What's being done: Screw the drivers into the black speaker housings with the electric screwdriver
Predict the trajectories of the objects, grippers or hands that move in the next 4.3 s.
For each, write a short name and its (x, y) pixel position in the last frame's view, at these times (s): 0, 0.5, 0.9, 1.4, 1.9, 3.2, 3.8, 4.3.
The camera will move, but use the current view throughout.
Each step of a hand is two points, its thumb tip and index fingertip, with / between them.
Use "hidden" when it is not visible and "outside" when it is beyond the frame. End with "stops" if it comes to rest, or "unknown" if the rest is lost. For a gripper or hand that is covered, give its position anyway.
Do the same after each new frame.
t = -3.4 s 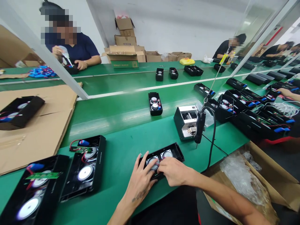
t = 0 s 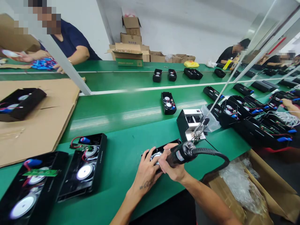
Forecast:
black electric screwdriver: (179, 155) (174, 164) (171, 171) (218, 123) (211, 149) (204, 159) (204, 133) (204, 133)
black speaker housing: (162, 155) (164, 156) (165, 154) (167, 158) (164, 159) (165, 159) (157, 119) (160, 99)
left hand: (161, 168)/(164, 163) (160, 168)/(165, 161) (158, 166)/(164, 161) (161, 171)/(161, 165) (168, 166)/(167, 165) (158, 160)/(160, 155) (143, 121)/(143, 121) (143, 105)/(140, 103)

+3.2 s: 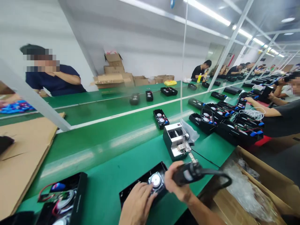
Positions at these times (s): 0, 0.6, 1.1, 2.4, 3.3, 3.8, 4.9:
black electric screwdriver: (186, 174) (187, 145) stops
black speaker housing: (145, 186) (136, 145) (134, 128) stops
black speaker housing: (63, 203) (63, 203) (63, 203) (131, 209) (141, 193) (134, 192) (141, 195)
left hand: (147, 188)/(149, 181) (129, 146)/(129, 147) (127, 131)/(124, 129) (138, 217)/(144, 204) (116, 206)/(122, 198) (136, 216)/(135, 207) (139, 213)/(145, 202)
right hand: (166, 178)/(171, 171) (182, 167)/(186, 160) unknown

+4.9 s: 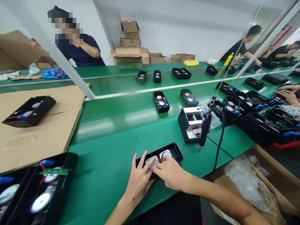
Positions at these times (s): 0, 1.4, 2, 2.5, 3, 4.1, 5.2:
black electric screwdriver: (205, 129) (205, 129) (205, 129) (212, 132) (211, 117) (178, 152) (172, 167)
black speaker housing: (158, 162) (159, 155) (161, 162) (160, 160) (166, 154) stops
left hand: (151, 174)/(157, 168) (154, 167)/(148, 166) (154, 176)/(153, 174) (152, 172)/(153, 172) (160, 165)/(160, 166) (161, 166)/(165, 160) (159, 165)/(163, 161)
right hand: (163, 174)/(157, 173) (155, 166)/(148, 159) (182, 145)/(183, 138) (204, 131)/(207, 128) (197, 122)/(203, 124) (159, 159)/(162, 147) (153, 172)/(154, 167)

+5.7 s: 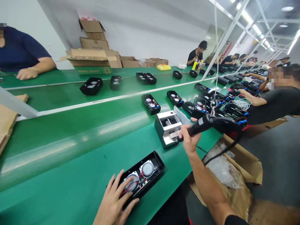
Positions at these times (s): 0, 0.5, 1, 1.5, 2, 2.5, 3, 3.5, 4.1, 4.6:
black electric screwdriver: (197, 128) (185, 128) (179, 126) (178, 156) (171, 160) (186, 156) (190, 164) (190, 165) (177, 157) (184, 152)
black speaker housing: (138, 176) (139, 177) (137, 179) (135, 180) (134, 180) (136, 179) (137, 182) (137, 180) stops
left hand: (133, 194)/(133, 193) (148, 181)/(147, 177) (148, 179)/(148, 178) (151, 180)/(149, 182) (151, 180)/(149, 181) (149, 184)/(153, 184) (152, 186)/(151, 190) (154, 184)/(153, 189) (150, 180)/(150, 180) (148, 184)/(150, 180)
right hand: (181, 127)/(189, 121) (173, 131)/(177, 126) (169, 132)/(174, 129) (160, 163)/(164, 151) (154, 167)/(159, 155) (171, 162)/(171, 153) (169, 171)/(171, 167) (168, 173)/(172, 161) (161, 161)/(165, 152) unknown

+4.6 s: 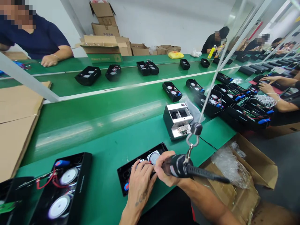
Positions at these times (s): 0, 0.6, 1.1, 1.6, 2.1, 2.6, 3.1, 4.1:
black electric screwdriver: (194, 148) (202, 143) (191, 131) stops
black speaker housing: (142, 167) (145, 166) (136, 111) (153, 96) stops
black speaker housing: (63, 189) (63, 189) (63, 189) (63, 189) outside (136, 177) (141, 171) (146, 169)
left hand: (155, 173)/(157, 169) (137, 163)/(136, 155) (133, 113)/(131, 112) (128, 131)/(126, 125) (34, 210)/(44, 194) (112, 184)/(114, 178) (128, 173)/(133, 171) (141, 182)/(144, 176)

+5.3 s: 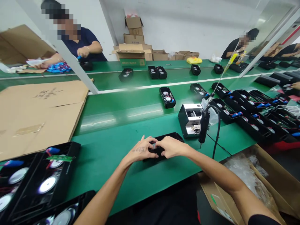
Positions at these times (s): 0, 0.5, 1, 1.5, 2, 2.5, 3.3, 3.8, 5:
black electric screwdriver: (204, 127) (204, 127) (204, 127) (217, 130) (218, 115) (197, 140) hidden hidden (218, 134)
black speaker housing: (163, 146) (164, 146) (161, 152) (162, 150) (164, 150) (166, 151) (166, 150) (165, 152) (160, 154)
left hand: (157, 158)/(153, 157) (158, 157)/(153, 155) (155, 159)/(154, 160) (159, 158)/(156, 160) (160, 158)/(158, 161) (164, 161)/(165, 160) (162, 159)/(166, 155) (160, 162)/(161, 162) (172, 159)/(168, 160)
right hand: (163, 155)/(156, 151) (158, 156)/(153, 149) (187, 131)/(194, 121) (208, 126)/(210, 126) (201, 114)/(205, 116) (180, 146)/(182, 141) unknown

